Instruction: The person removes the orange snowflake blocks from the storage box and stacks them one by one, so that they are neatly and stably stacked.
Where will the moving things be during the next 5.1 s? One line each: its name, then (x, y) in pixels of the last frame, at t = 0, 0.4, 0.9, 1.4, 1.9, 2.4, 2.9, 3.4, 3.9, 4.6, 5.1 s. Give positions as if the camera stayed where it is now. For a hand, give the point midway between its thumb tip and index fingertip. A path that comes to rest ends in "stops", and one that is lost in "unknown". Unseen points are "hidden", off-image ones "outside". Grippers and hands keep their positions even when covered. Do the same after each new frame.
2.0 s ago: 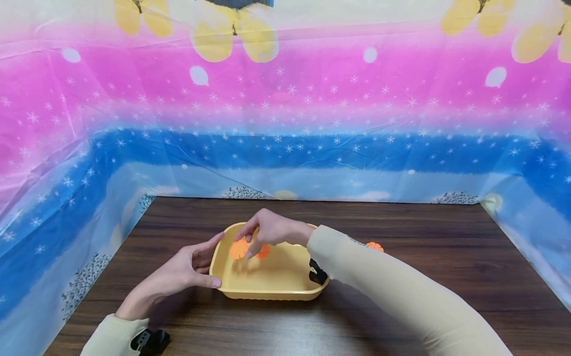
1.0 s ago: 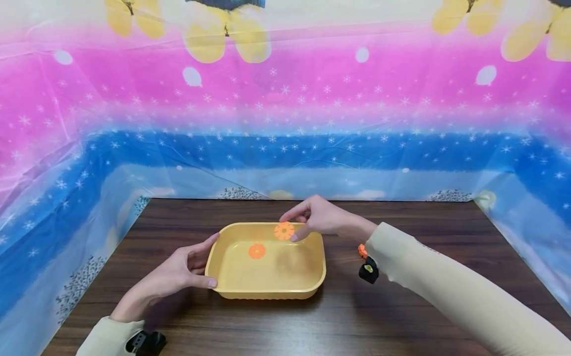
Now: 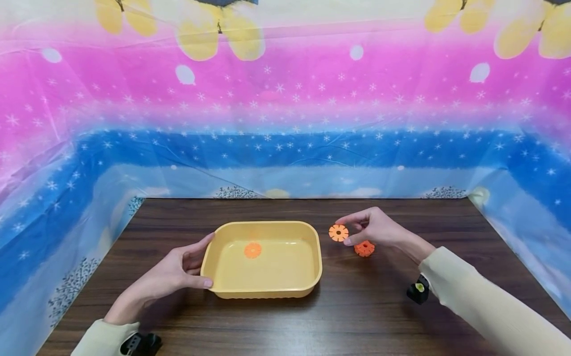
orange snowflake block: (338, 232) (355, 238) (366, 243) stops
right hand: (332, 231) (348, 235) (360, 240) (358, 241) (357, 242) (357, 242) (359, 236) (323, 225) (277, 232) (255, 254) (255, 257)

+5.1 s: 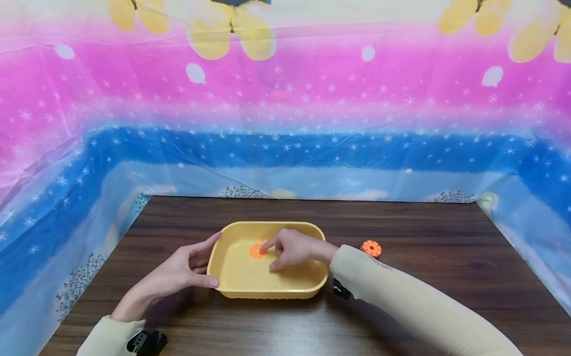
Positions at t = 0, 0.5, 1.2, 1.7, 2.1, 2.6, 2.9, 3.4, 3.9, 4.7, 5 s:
orange snowflake block: (259, 251) (262, 258) (264, 262) (265, 264) (265, 263) (258, 256) (261, 252) (278, 248) (295, 243) (340, 241) (355, 239)
right hand: (261, 257) (263, 261) (261, 259) (263, 261) (262, 260) (255, 253) (259, 250) (274, 245) (290, 241) (333, 239) (347, 237)

